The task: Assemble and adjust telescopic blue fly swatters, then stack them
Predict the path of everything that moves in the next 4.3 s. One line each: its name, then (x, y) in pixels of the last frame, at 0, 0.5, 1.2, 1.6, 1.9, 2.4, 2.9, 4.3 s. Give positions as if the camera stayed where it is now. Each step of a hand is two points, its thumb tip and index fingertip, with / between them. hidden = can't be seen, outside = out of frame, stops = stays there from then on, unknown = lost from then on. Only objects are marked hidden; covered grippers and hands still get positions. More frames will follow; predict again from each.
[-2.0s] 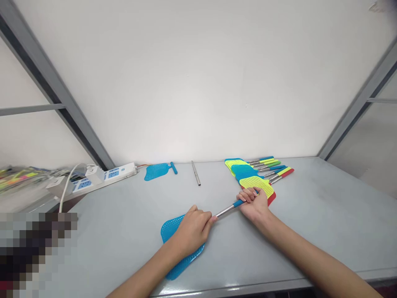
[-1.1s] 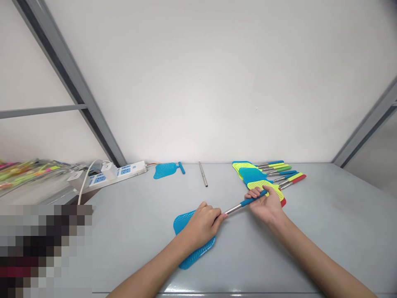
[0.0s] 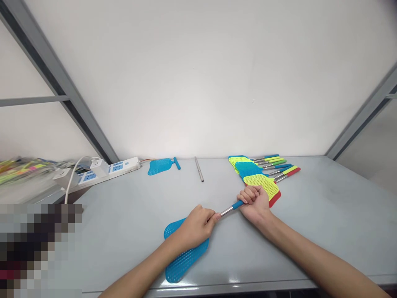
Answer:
assembled blue fly swatter: (221, 214) (220, 209) (216, 211) (219, 215) (222, 209) (224, 199) (227, 201) (222, 199)
left hand: (220, 214)/(211, 230) (221, 212)/(213, 224) (214, 213)/(207, 227) (218, 216)/(208, 229) (223, 213)/(214, 224) (207, 195)/(206, 188) (202, 189)/(203, 196) (199, 187)/(199, 193)
right hand: (251, 187)/(258, 197) (248, 186)/(253, 189) (254, 186)/(260, 194) (253, 185)/(260, 195) (257, 182)/(262, 188) (268, 175)/(272, 183) (266, 179)/(272, 187) (256, 176)/(264, 184)

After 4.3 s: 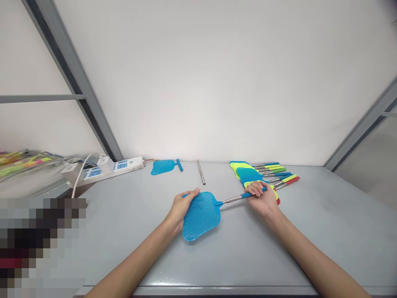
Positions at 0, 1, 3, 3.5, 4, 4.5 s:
assembled blue fly swatter: (223, 202) (227, 197) (276, 190) (272, 188) (276, 186) (273, 181)
left hand: (202, 188)/(201, 195) (204, 188)/(207, 195) (217, 199)/(219, 209) (247, 197)/(249, 199) (263, 196)/(261, 195) (260, 184)/(256, 182)
right hand: (257, 181)/(265, 190) (235, 185)/(233, 194) (282, 180)/(282, 180) (278, 180)/(280, 187) (278, 180)/(280, 187) (278, 175)/(278, 184)

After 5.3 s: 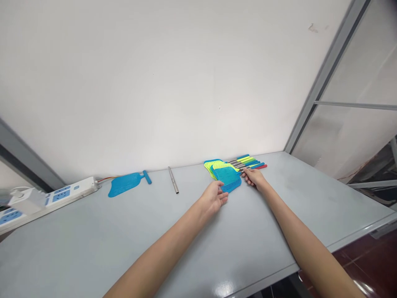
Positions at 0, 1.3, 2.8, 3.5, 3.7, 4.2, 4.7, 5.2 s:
assembled blue fly swatter: (237, 172) (240, 178) (237, 176) (236, 180) (236, 180) (236, 180) (236, 187) (236, 176)
blue mesh swatter head: (125, 184) (125, 184) (174, 187) (191, 203) (177, 204) (159, 211) (156, 214) (156, 213)
telescopic metal rod: (174, 180) (174, 180) (193, 184) (222, 193) (222, 193) (220, 194) stops
blue handle grip: (147, 177) (147, 177) (190, 182) (220, 208) (220, 216) stops
left hand: (225, 184)/(223, 185) (164, 179)/(165, 175) (203, 197)/(198, 186) (222, 231)/(218, 202) (207, 228)/(203, 203) (190, 227)/(184, 206) (186, 227)/(185, 208) (186, 227)/(185, 208)
right hand: (243, 169)/(243, 176) (244, 168)/(245, 176) (239, 165)/(239, 174) (216, 181)/(215, 193) (213, 187)/(213, 197) (217, 181)/(215, 190) (234, 168)/(232, 175) (239, 175)/(245, 187)

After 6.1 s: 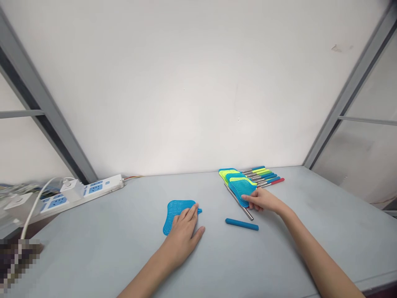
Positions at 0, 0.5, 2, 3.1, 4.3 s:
telescopic metal rod: (239, 202) (229, 209) (222, 196) (231, 186) (232, 184)
blue handle grip: (242, 224) (242, 224) (242, 251) (171, 192) (183, 190)
left hand: (204, 227)/(202, 210) (204, 227)/(202, 209) (233, 269)/(245, 251) (162, 197)/(164, 188) (173, 198)/(172, 199)
right hand: (243, 196)/(253, 209) (232, 220)/(241, 217) (230, 195)/(226, 203) (238, 187)/(234, 193) (239, 185)/(235, 193)

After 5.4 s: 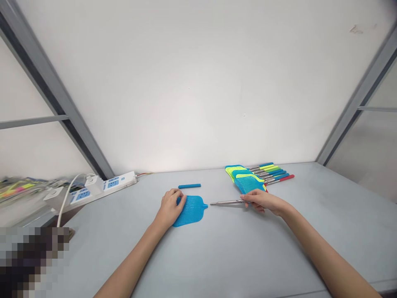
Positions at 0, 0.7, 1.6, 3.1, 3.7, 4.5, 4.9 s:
telescopic metal rod: (231, 203) (226, 207) (230, 198) (232, 200) (231, 200) (233, 207) (235, 210)
left hand: (187, 196)/(185, 200) (187, 196)/(187, 195) (171, 194)/(173, 192) (190, 193)/(194, 196) (189, 193)/(194, 195) (197, 204)/(199, 203) (199, 206)/(200, 205)
right hand: (243, 196)/(249, 207) (239, 198)/(244, 211) (244, 191)/(247, 204) (248, 197)/(246, 205) (247, 197)/(248, 207) (247, 204)/(245, 213) (249, 206)/(249, 216)

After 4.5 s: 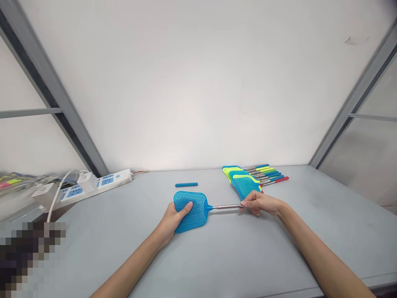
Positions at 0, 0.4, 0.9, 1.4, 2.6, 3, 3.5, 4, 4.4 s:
blue mesh swatter head: (191, 211) (193, 213) (194, 210) (195, 217) (198, 225) (196, 221) (196, 220) (194, 216) (192, 213)
telescopic metal rod: (230, 207) (232, 209) (234, 210) (235, 215) (234, 220) (232, 218) (232, 217) (231, 215) (225, 216)
left hand: (194, 203)/(196, 202) (197, 205)/(198, 204) (198, 204)/(198, 207) (200, 207)/(203, 208) (204, 213)/(202, 214) (202, 209)/(202, 212) (200, 207)/(201, 211) (191, 196)/(192, 205) (201, 208)/(198, 190)
right hand: (243, 204)/(241, 213) (246, 206)/(245, 216) (247, 209)/(248, 219) (245, 213)/(246, 223) (241, 220)/(248, 230) (239, 216)/(244, 229) (239, 216)/(243, 228) (237, 215)/(240, 227) (232, 214)/(233, 228)

